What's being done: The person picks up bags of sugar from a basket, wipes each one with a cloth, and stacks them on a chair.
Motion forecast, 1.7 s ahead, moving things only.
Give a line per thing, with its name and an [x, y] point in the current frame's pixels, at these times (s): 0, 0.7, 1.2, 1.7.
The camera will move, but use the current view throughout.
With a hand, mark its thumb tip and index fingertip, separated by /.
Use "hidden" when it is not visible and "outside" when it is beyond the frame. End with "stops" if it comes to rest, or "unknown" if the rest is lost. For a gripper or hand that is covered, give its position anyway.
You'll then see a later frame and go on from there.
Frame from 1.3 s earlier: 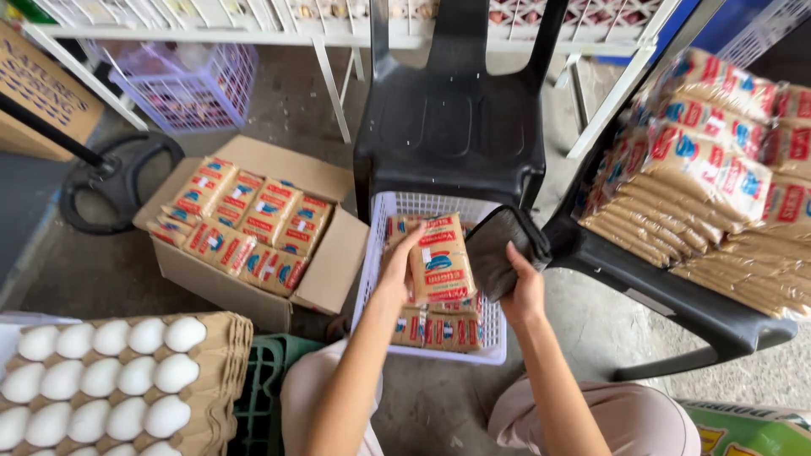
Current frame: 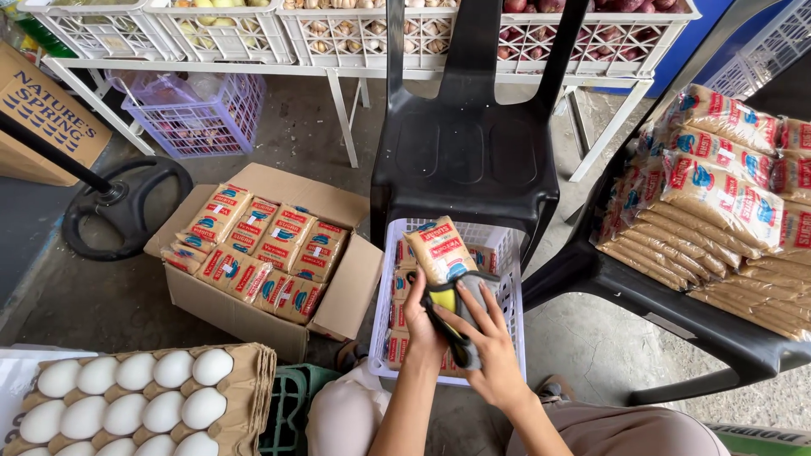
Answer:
bag of brown sugar: [442, 257] [479, 293] [464, 284] [453, 304]
dark gray and yellow cloth: [454, 317] [483, 345] [491, 311] [454, 246]
left hand: [411, 271]/[440, 257] [494, 305]/[476, 280] [472, 283]/[446, 265] [426, 273]/[457, 257]
right hand: [452, 360]/[439, 308] [518, 306]/[485, 294] [474, 321]/[479, 304] [448, 266]/[450, 231]

